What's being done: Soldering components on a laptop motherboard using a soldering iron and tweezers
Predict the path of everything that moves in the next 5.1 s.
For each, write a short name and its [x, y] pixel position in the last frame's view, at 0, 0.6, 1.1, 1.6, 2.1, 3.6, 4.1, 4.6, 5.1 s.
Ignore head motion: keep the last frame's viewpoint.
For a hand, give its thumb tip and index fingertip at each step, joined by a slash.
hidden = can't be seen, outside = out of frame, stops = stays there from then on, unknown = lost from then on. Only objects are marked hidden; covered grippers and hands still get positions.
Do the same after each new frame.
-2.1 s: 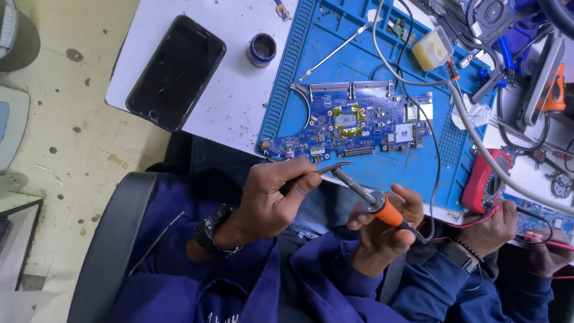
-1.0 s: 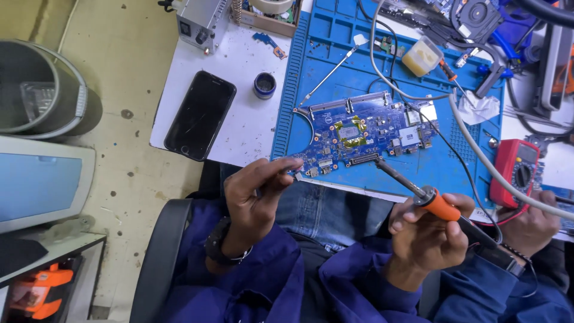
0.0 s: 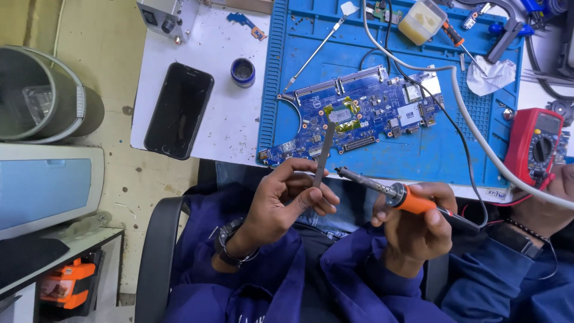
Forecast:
orange and black soldering iron: [409, 200] [406, 198] [406, 196] [402, 201] [401, 204] [374, 195] [372, 192] [388, 189] [377, 190]
curved metal tweezers: [321, 166] [325, 172] [320, 179] [314, 180] [317, 177] [312, 173] [322, 172] [313, 166] [312, 170]
left hand: [322, 193]/[326, 174] [322, 196]/[325, 178] [320, 188]/[332, 176] [324, 180]/[329, 180] [321, 177]/[333, 180] [306, 170]/[322, 179] [296, 183]/[323, 174] [311, 166]/[317, 176] [307, 171]/[314, 179]
right hand: [433, 215]/[417, 191] [435, 208]/[411, 187] [436, 205]/[412, 184] [412, 206]/[411, 188] [414, 206]/[410, 198] [322, 254]/[310, 237] [362, 207]/[356, 177] [382, 199]/[388, 178] [374, 205]/[372, 169]

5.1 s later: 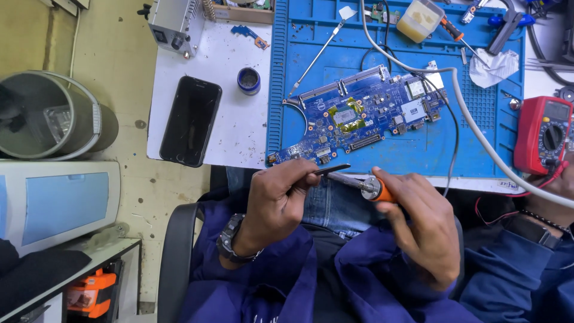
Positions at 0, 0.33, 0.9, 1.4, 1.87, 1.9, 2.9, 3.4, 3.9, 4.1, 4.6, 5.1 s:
left hand: [312, 174]/[318, 182] [309, 173]/[314, 184] [307, 180]/[317, 185] [312, 178]/[320, 179] [308, 173]/[324, 178] [308, 172]/[324, 178] [310, 169]/[321, 177] [314, 174]/[324, 164] [312, 168]/[317, 175] [307, 165]/[314, 176] stops
right hand: [378, 204]/[374, 169] [382, 194]/[392, 182] [377, 201]/[387, 183] [379, 194]/[402, 198] [379, 191]/[402, 195] [379, 190]/[402, 194] [374, 189]/[395, 189] [376, 186]/[395, 186] [370, 195]/[371, 172] [371, 187]/[388, 175] [381, 194]/[381, 174] [373, 198]/[390, 171]

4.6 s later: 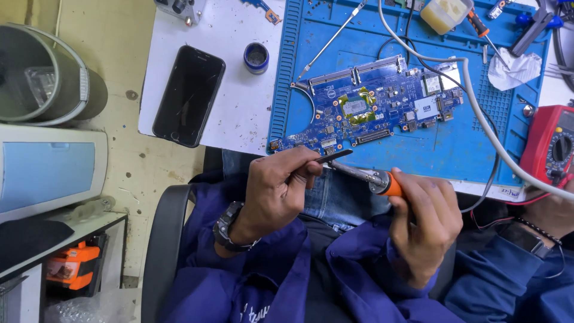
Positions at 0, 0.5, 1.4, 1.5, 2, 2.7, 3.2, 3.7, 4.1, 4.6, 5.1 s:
orange and black soldering iron: [390, 184] [396, 188] [405, 173] [400, 170] [370, 162] [404, 152] [448, 175] [428, 148] [431, 143] [430, 137] [424, 139]
curved metal tweezers: [321, 161] [322, 162] [353, 201] [361, 210] [350, 185] [272, 168] [228, 145] [256, 130] [266, 127] [275, 133] [274, 136]
left hand: [314, 160]/[320, 173] [315, 163]/[321, 171] [365, 211]/[374, 196] [380, 215]/[391, 194] [368, 190]/[376, 161] [282, 180]/[286, 145] [236, 149]/[225, 143] [280, 136]/[260, 111] [286, 133]/[270, 107] [295, 141]/[286, 115] [294, 144]/[285, 116]
right hand: [395, 197]/[394, 175] [384, 199]/[405, 172] [395, 179]/[426, 173] [391, 176]/[418, 184] [383, 243]/[395, 253] [416, 183]/[418, 152] [437, 181]/[450, 170] [427, 154]/[434, 142] [435, 146]/[439, 141] [445, 139]/[434, 132] [437, 141]/[426, 128]

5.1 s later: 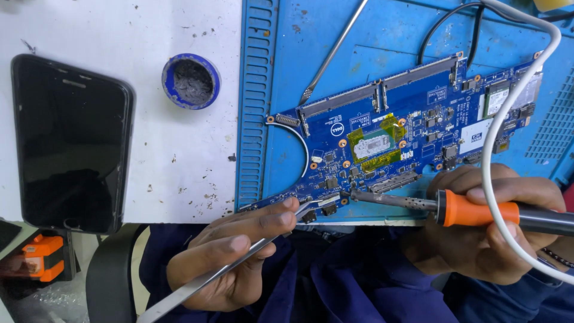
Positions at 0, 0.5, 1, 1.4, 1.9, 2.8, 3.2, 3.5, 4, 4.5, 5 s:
orange and black soldering iron: [471, 211] [467, 205] [469, 197] [470, 195] [465, 186] [463, 189] [467, 193] [464, 194] [462, 190] stops
curved metal tweezers: [229, 265] [226, 266] [231, 260] [233, 258] [235, 257] [291, 317] outside outside [158, 240] [155, 204] [124, 258]
left hand: [267, 247]/[245, 236] [269, 249]/[243, 238] [271, 247]/[250, 231] [271, 243]/[247, 233] [266, 243]/[247, 234] [302, 290]/[315, 318] [238, 301]/[253, 298] [169, 288]/[119, 318] [161, 205]/[166, 212] [180, 154]/[153, 172] [157, 205]/[116, 241]
right hand: [492, 222]/[476, 192] [493, 214]/[462, 187] [501, 199]/[475, 178] [491, 203]/[480, 177] [492, 191]/[476, 169] [485, 194]/[481, 166] [486, 199]/[469, 171] [482, 200]/[468, 176] [483, 195]/[469, 170] stops

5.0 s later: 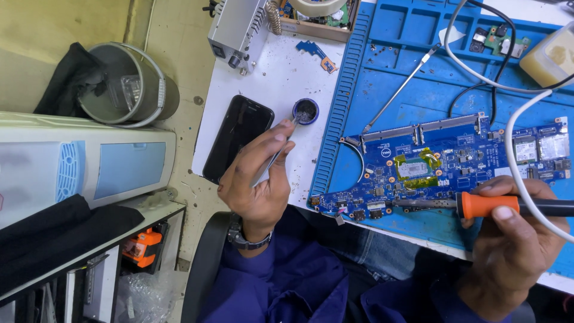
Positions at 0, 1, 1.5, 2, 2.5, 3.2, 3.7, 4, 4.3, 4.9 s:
curved metal tweezers: [274, 155] [351, 243] [363, 242] [377, 242] [384, 236] [384, 241] [305, 232] [299, 182] [271, 147] [284, 137]
left hand: [289, 142]/[280, 140] [373, 242]/[383, 223] [385, 228]/[398, 219] [399, 219]/[411, 214] [403, 215]/[420, 209] [408, 217]/[420, 210] [341, 203]/[348, 207] [329, 185]/[326, 184] [285, 152]/[294, 157] [279, 148]/[296, 146]
right hand: [500, 208]/[497, 193] [507, 215]/[507, 198] [499, 210]/[495, 194] [494, 212]/[497, 193] [496, 206]/[493, 191] [491, 206]/[489, 190] [491, 206]/[485, 187] [494, 211]/[492, 191] [495, 213]/[491, 194] [492, 211]/[486, 192]

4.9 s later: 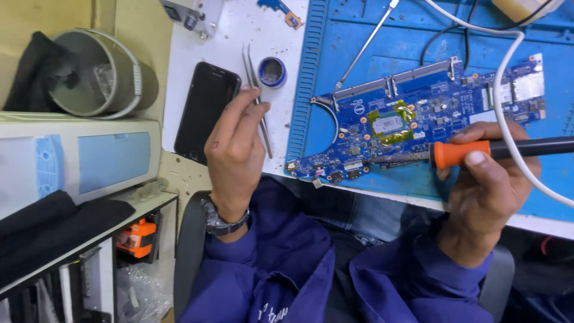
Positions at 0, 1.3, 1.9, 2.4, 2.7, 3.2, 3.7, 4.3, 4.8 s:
orange and black soldering iron: [460, 153] [473, 158] [529, 176] [526, 180] [502, 176] [461, 169] [459, 152] stops
curved metal tweezers: [258, 103] [251, 92] stops
thin metal spatula tool: [374, 34] [374, 34] [374, 34] [392, 34] [372, 54] [330, 226] [346, 219] [359, 212] [365, 206]
left hand: [248, 110]/[265, 107] [333, 169]/[344, 125] [370, 75]/[373, 55] [366, 51]/[391, 40] [324, 82]/[382, 59] [321, 237]/[338, 244] [354, 208]/[363, 215] [364, 209]/[380, 205] [373, 202]/[388, 194]
right hand: [470, 155]/[465, 138] [488, 161]/[478, 145] [551, 181]/[525, 161] [549, 185]/[526, 168] [519, 180]/[506, 162] [477, 173]/[480, 160] [474, 152]/[470, 141] stops

